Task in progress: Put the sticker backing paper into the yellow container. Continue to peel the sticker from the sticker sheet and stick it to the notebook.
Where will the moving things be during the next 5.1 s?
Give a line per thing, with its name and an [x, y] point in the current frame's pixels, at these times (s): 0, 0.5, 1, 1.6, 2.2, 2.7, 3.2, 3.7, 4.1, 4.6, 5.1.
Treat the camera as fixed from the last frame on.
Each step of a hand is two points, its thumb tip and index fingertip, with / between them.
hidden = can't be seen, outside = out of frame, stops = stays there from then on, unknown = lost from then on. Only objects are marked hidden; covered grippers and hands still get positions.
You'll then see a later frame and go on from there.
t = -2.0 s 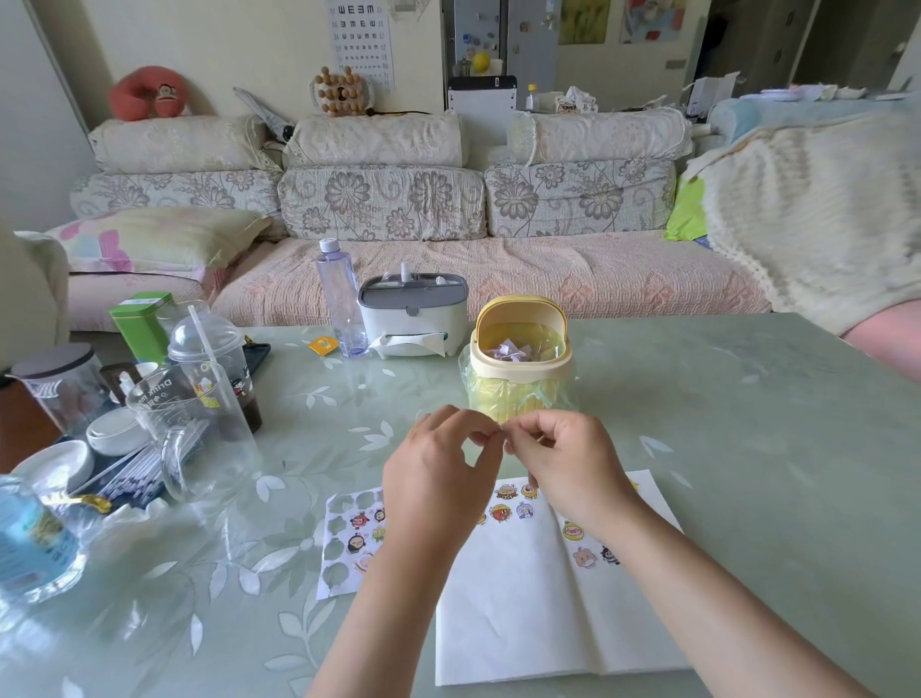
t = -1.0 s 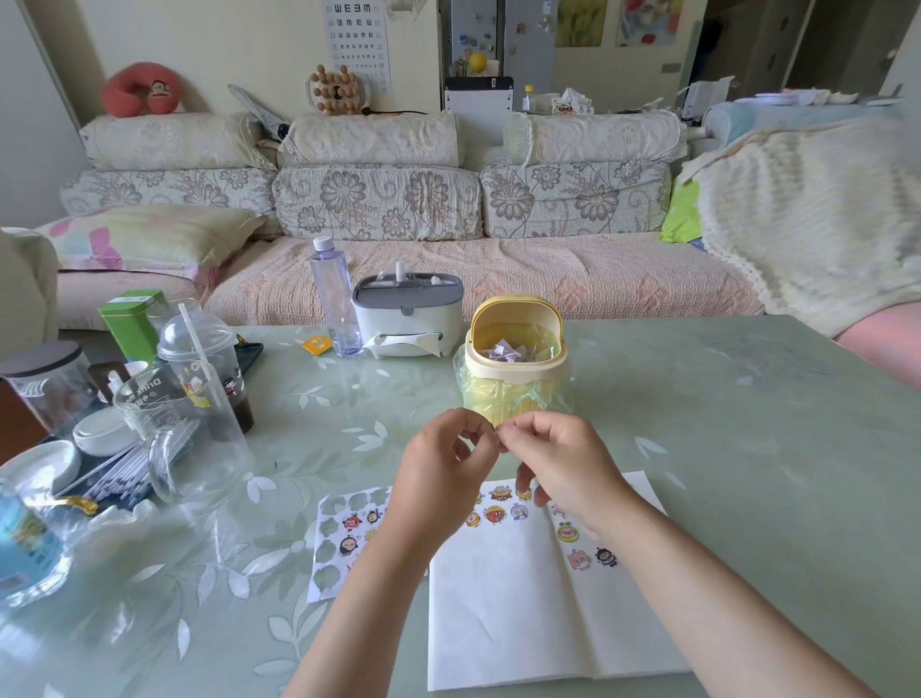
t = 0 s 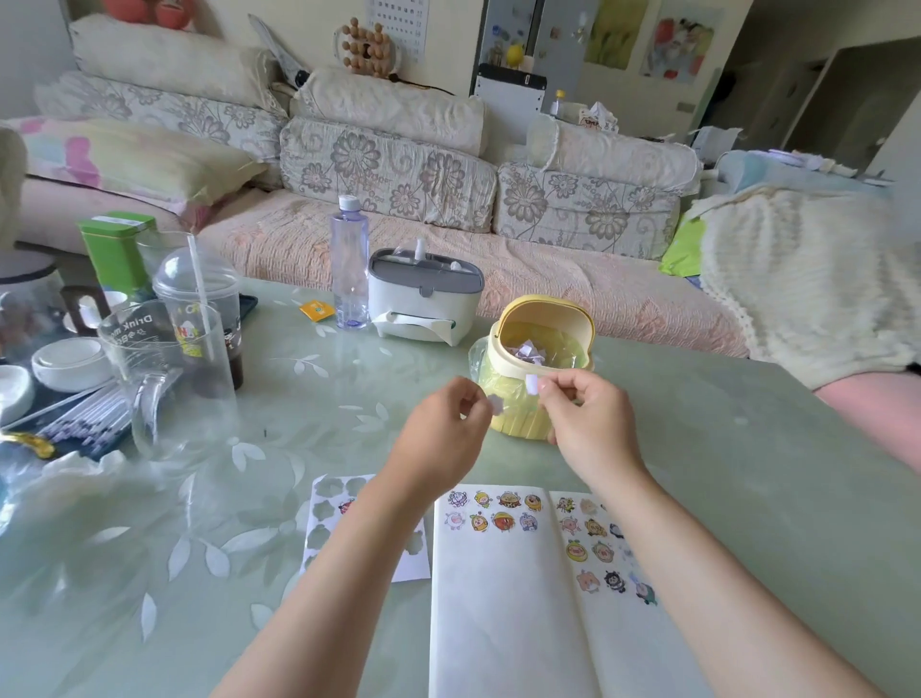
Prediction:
dark cartoon sticker: [495, 406] [484, 398] [506, 440] [530, 446] [513, 450] [491, 476] [467, 506] [470, 521] [451, 547] [452, 548] hidden
left hand: [484, 398]/[490, 413] [480, 394]/[482, 412] [496, 439]/[503, 456] [516, 449]/[520, 463] [489, 434]/[502, 460] [487, 473]/[477, 490] [458, 502]/[458, 514] [457, 529]/[460, 493] [455, 558]/[461, 495] [454, 556]/[460, 495] [445, 568]/[455, 541]
right hand: [540, 378]/[537, 388] [533, 340]/[523, 331] [503, 446]/[510, 443] [537, 443]/[530, 449] [521, 443]/[516, 453] [497, 463]/[498, 456] [468, 494]/[478, 502] [470, 511]/[481, 528] [457, 532]/[469, 548] [454, 538]/[461, 525] [478, 603]/[468, 577]

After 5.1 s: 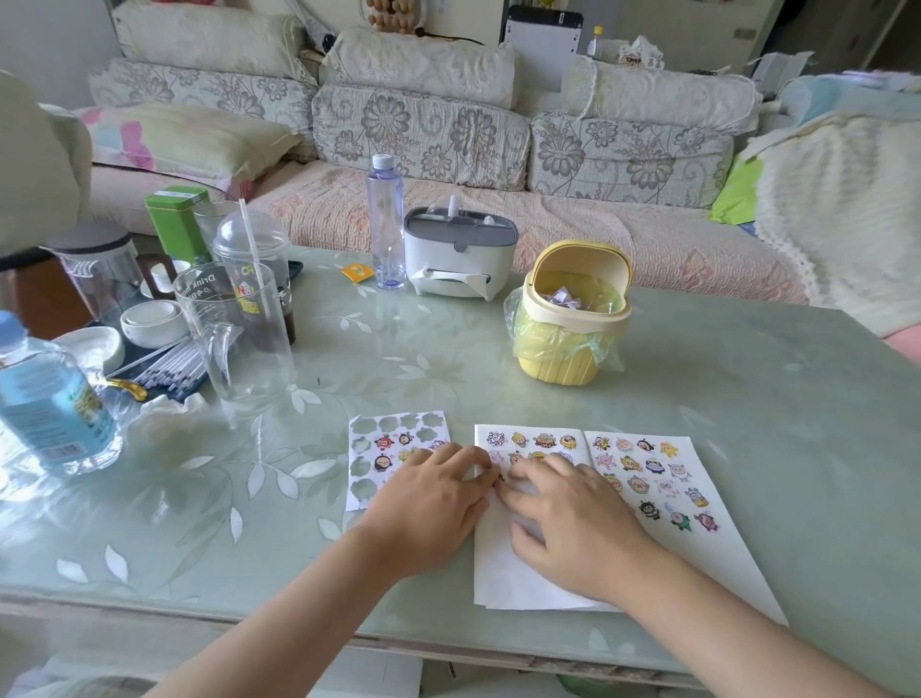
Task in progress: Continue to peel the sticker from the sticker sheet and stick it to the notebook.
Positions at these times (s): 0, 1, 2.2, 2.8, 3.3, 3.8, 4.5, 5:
white cartoon sticker sheet: [391, 453] [391, 453] [404, 459] [425, 403] [413, 379] [421, 391] [412, 380] [413, 384]
round purple cartoon sticker: hidden hidden [416, 478] [430, 406] [424, 406] [434, 404] hidden hidden
left hand: [485, 494]/[494, 474] [488, 511]/[489, 479] [396, 475]/[392, 427] [410, 429]/[414, 455] [412, 414]/[421, 432] [424, 409]/[437, 423] [425, 403]/[438, 417] [435, 404]/[444, 419]
right hand: [516, 524]/[507, 504] [500, 508]/[498, 483] [431, 455]/[425, 428] [447, 399]/[459, 382] [433, 413]/[429, 388] [435, 414]/[430, 409] [435, 404]/[434, 399] [445, 395]/[434, 409]

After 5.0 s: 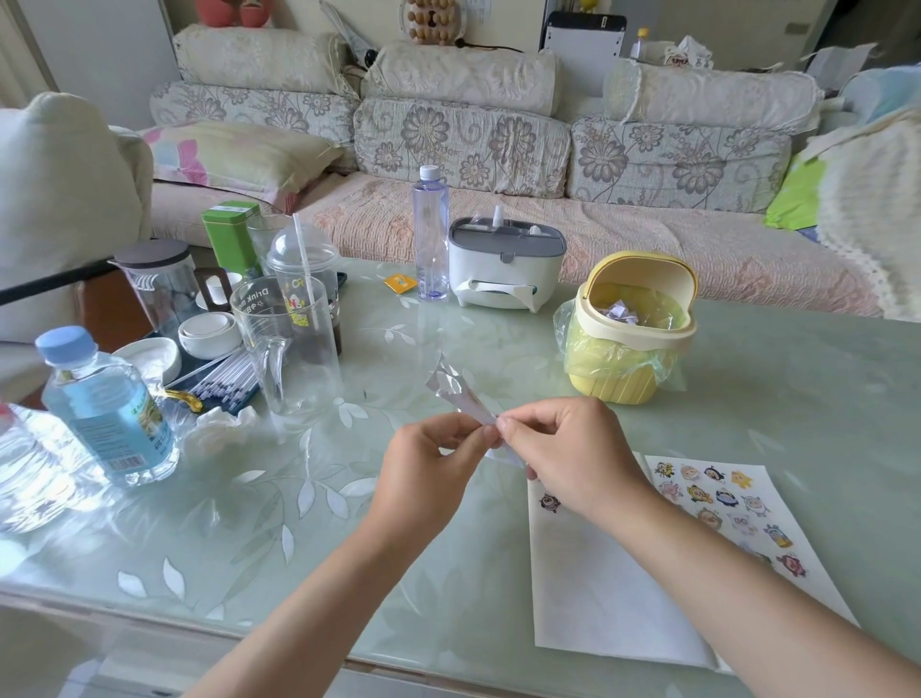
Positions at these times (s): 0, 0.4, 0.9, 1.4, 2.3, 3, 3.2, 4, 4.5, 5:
white cartoon sticker sheet: [466, 403] [470, 392] [489, 394] [482, 399] [485, 429] [447, 471] stops
left hand: [493, 427]/[502, 443] [502, 416]/[503, 439] [484, 413]/[499, 423] [494, 424]/[503, 426] [477, 429]/[458, 420] [460, 488]/[481, 467] [456, 483]/[476, 461] [460, 486]/[488, 474] [464, 493]/[491, 476] [463, 502]/[490, 478]
right hand: [503, 418]/[492, 432] [508, 414]/[502, 422] [502, 418]/[494, 408] [511, 411]/[509, 428] [509, 429]/[511, 440] [472, 494]/[473, 505] [473, 504]/[472, 510] [507, 504]/[498, 516] [485, 496]/[483, 506] [480, 497]/[476, 499]

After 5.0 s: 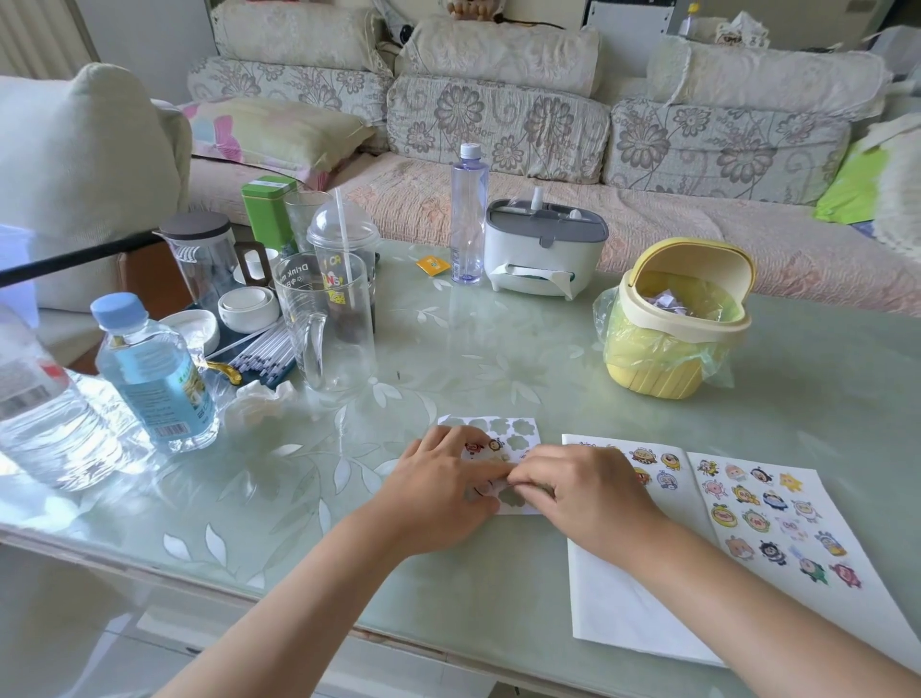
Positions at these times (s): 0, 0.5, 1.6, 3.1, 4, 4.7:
round purple cartoon sticker: [509, 483] [508, 471] [600, 425] [619, 394] [615, 403] [624, 411]
left hand: [499, 488]/[527, 465] [488, 470]/[515, 450] [598, 425]/[598, 423] [620, 392]/[627, 400] [615, 396]/[611, 417] [618, 404]/[613, 423]
right hand: [518, 484]/[513, 486] [524, 489]/[526, 501] [616, 422]/[620, 433] [630, 400]/[629, 403] [628, 401]/[622, 415] [636, 413]/[641, 435]

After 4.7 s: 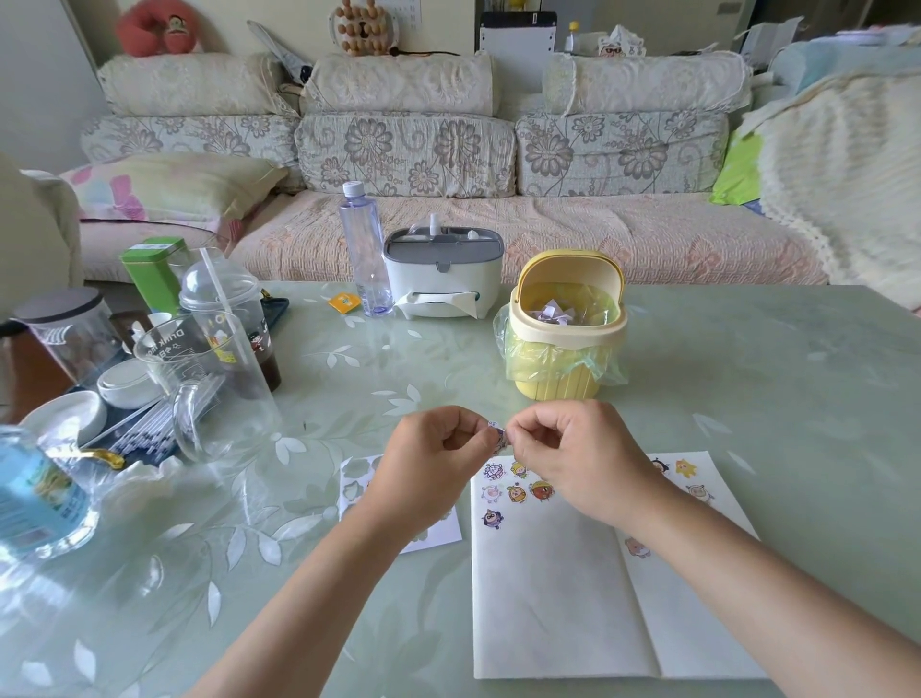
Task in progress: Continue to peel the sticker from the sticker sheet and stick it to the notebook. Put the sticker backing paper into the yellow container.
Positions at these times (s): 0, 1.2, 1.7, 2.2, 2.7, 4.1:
round purple cartoon sticker: [499, 435] [501, 420] [508, 412] [507, 405] [486, 393] [513, 428]
left hand: [493, 428]/[491, 448] [502, 424]/[505, 435] [506, 417]/[509, 434] [487, 403]/[493, 416] [470, 392]/[477, 405] [499, 423]/[510, 441]
right hand: [512, 434]/[517, 456] [516, 423]/[511, 443] [510, 413]/[510, 413] [540, 388]/[537, 400] [568, 303]/[565, 292] [544, 411]/[527, 409]

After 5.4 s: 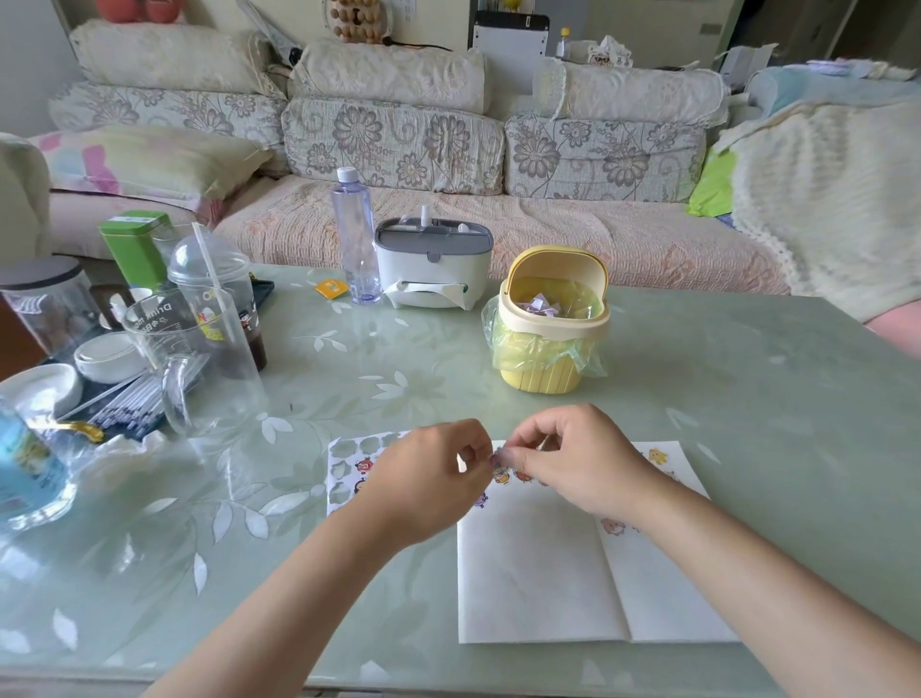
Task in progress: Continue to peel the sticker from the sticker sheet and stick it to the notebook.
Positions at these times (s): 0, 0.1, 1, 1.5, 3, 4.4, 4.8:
white cartoon sticker sheet: [360, 466] [360, 466] [360, 466] [360, 466] [360, 466] [368, 487] [348, 490]
round purple cartoon sticker: [499, 459] [500, 465] [501, 498] [502, 500] hidden hidden hidden
left hand: [493, 454]/[487, 465] [491, 457]/[487, 469] [488, 506]/[496, 459] [480, 509]/[508, 486] [495, 540]/[497, 500] [384, 528]/[396, 469] [380, 505]/[384, 470]
right hand: [492, 450]/[507, 461] [499, 453]/[512, 468] [502, 486]/[514, 504] [511, 502]/[509, 490] [531, 548]/[513, 494] [420, 513]/[405, 463] [406, 506]/[393, 480]

